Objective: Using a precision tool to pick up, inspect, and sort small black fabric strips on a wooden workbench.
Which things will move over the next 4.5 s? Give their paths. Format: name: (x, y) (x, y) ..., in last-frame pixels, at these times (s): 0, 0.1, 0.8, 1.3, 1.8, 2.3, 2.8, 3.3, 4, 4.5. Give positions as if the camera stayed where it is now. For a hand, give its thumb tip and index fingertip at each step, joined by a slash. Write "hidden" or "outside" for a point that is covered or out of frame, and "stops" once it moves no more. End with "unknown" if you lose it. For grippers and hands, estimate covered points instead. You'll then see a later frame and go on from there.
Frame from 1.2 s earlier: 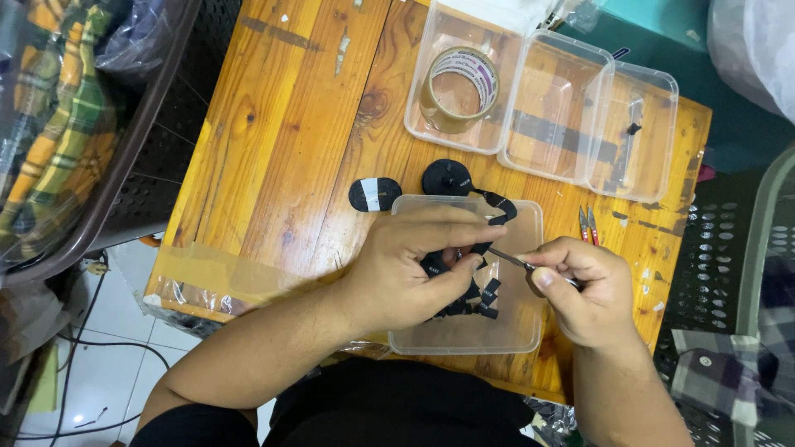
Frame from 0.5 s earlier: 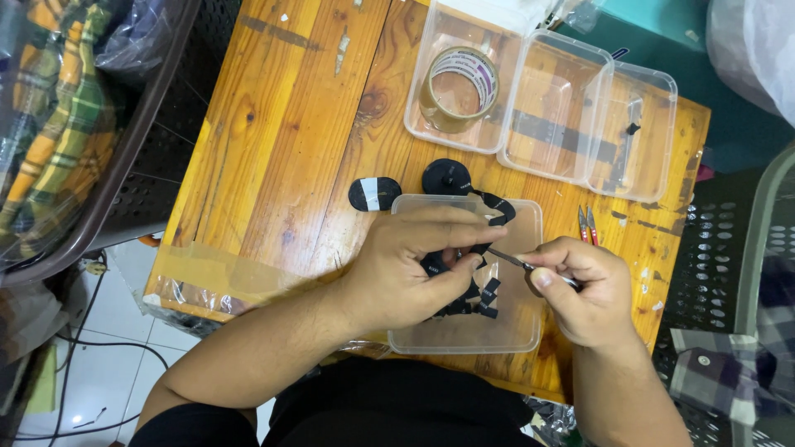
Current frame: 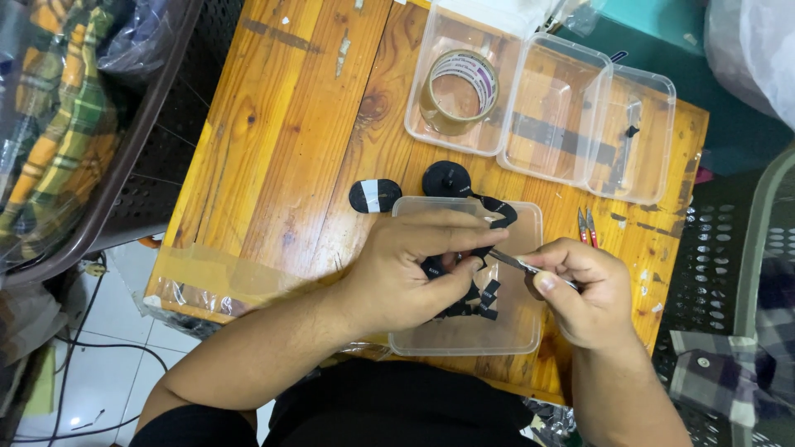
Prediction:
black-handled metal thread snips: (532, 269) (531, 270) (529, 272) (528, 274) (526, 272) (541, 273) (551, 255) (543, 264) (527, 265) (526, 268)
right hand: (536, 274)/(523, 266) (535, 274)/(522, 266) (532, 273)/(520, 266) (531, 275)/(517, 267) (529, 275)/(519, 268) (553, 281)/(538, 268) (567, 264)/(545, 255) (556, 271)/(533, 260) (541, 273)/(521, 261) (534, 272)/(517, 265)

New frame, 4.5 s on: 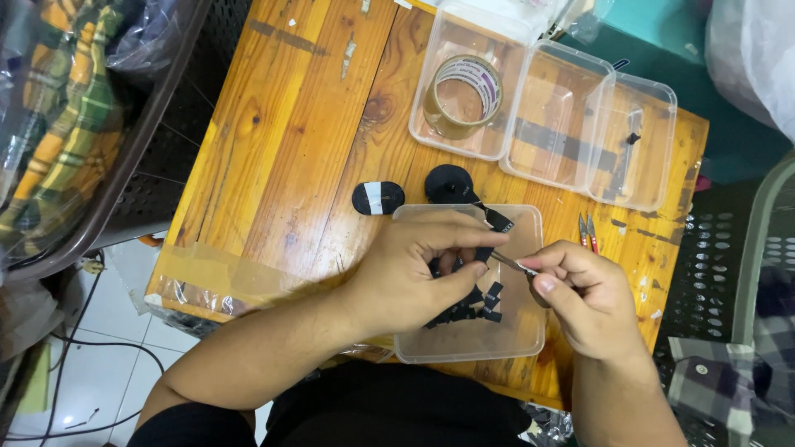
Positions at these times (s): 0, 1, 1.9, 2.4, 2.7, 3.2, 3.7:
black-handled metal thread snips: (529, 272) (528, 275) (529, 273) (526, 274) (525, 274) (521, 275) (548, 277)
left hand: (488, 265)/(507, 240) (491, 264)/(511, 243) (488, 263)/(512, 241) (484, 263)/(511, 242) (489, 265)/(512, 246) (493, 283)/(520, 246) (491, 275)/(510, 242)
right hand: (538, 276)/(521, 269) (538, 279)/(522, 274) (536, 277)/(523, 274) (532, 277)/(519, 276) (531, 276)/(518, 275) (524, 278)/(515, 279) (558, 282)/(542, 275)

